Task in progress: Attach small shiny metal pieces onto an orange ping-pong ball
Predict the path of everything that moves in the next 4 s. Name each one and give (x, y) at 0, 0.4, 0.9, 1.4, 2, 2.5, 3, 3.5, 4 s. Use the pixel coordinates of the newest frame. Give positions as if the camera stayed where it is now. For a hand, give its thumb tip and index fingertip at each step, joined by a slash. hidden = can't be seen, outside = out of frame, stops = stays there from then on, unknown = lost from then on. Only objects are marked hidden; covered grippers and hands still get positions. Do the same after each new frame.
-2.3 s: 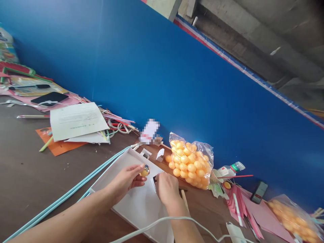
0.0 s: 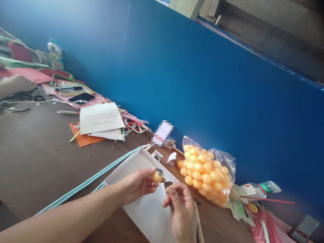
orange ping-pong ball with metal studs: (157, 175) (158, 177) (160, 180) (162, 182) (164, 182) stops
left hand: (156, 168)/(162, 175) (157, 169)/(162, 176) (160, 174)/(166, 173) (160, 176)/(167, 175) (161, 178)/(168, 175) stops

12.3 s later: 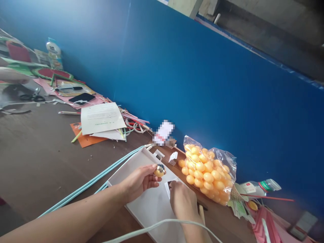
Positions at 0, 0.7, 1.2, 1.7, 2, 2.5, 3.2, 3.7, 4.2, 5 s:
orange ping-pong ball with metal studs: (160, 171) (161, 175) (159, 172) (156, 167) (156, 166) (156, 166) (157, 167) (157, 168) (154, 166) (157, 167)
small white cardboard tack box: (169, 188) (170, 185) (172, 179) (175, 176) (172, 179) (176, 183) (181, 177) (175, 152) (167, 153) (167, 153)
left hand: (157, 165)/(163, 170) (158, 168)/(163, 173) (158, 166)/(163, 171) (154, 162)/(158, 166) (154, 162)/(157, 165) (154, 163)/(157, 165) (154, 162)/(158, 165) (156, 162)/(158, 166) (154, 161)/(155, 164) (155, 162)/(159, 166)
right hand: (175, 187)/(172, 191) (171, 189)/(171, 193) (173, 187)/(166, 183) (172, 184)/(171, 181) (174, 187)/(172, 182) (180, 191)/(181, 187) (188, 178)/(186, 177) (174, 152)/(174, 149) (162, 179)/(160, 180) (169, 182)/(171, 185)

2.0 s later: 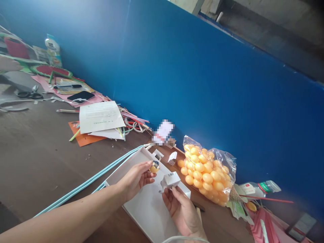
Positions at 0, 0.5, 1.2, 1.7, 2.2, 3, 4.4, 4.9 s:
orange ping-pong ball with metal studs: (154, 167) (155, 167) (155, 167) (155, 168) (153, 166) (156, 168) (160, 176) (159, 174)
small white cardboard tack box: (171, 180) (175, 183) (180, 178) (174, 152) (167, 153) stops
shiny metal thumbtack: hidden hidden hidden hidden hidden (167, 184) (183, 185) hidden
left hand: (153, 162)/(156, 165) (153, 163)/(156, 165) (153, 162)/(157, 165) (154, 163)/(157, 166) (152, 161)/(154, 165) (154, 163)/(158, 167) (158, 169)/(164, 169) (158, 168)/(162, 168)
right hand: (173, 188)/(171, 182) (179, 192)/(180, 188) (187, 179)/(186, 178) (174, 152)/(173, 150) (161, 180)/(159, 181) (168, 183)/(170, 186) (185, 187)/(185, 191) unknown

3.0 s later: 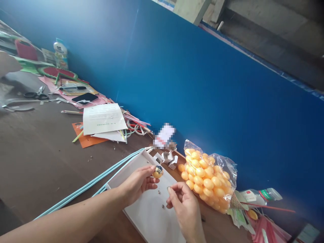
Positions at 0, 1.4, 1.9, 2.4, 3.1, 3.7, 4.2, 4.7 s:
orange ping-pong ball with metal studs: (158, 171) (162, 180) (160, 178) (161, 179) (163, 183) (165, 186) stops
shiny metal thumbtack: (169, 188) (184, 190) hidden hidden (165, 190) (168, 189) stops
left hand: (156, 167)/(160, 171) (160, 173)/(166, 173) (159, 172)/(164, 172) (160, 172)/(164, 173) (162, 177)/(166, 175) (165, 183)/(169, 178) stops
right hand: (169, 188)/(171, 190) (186, 192)/(186, 196) unknown

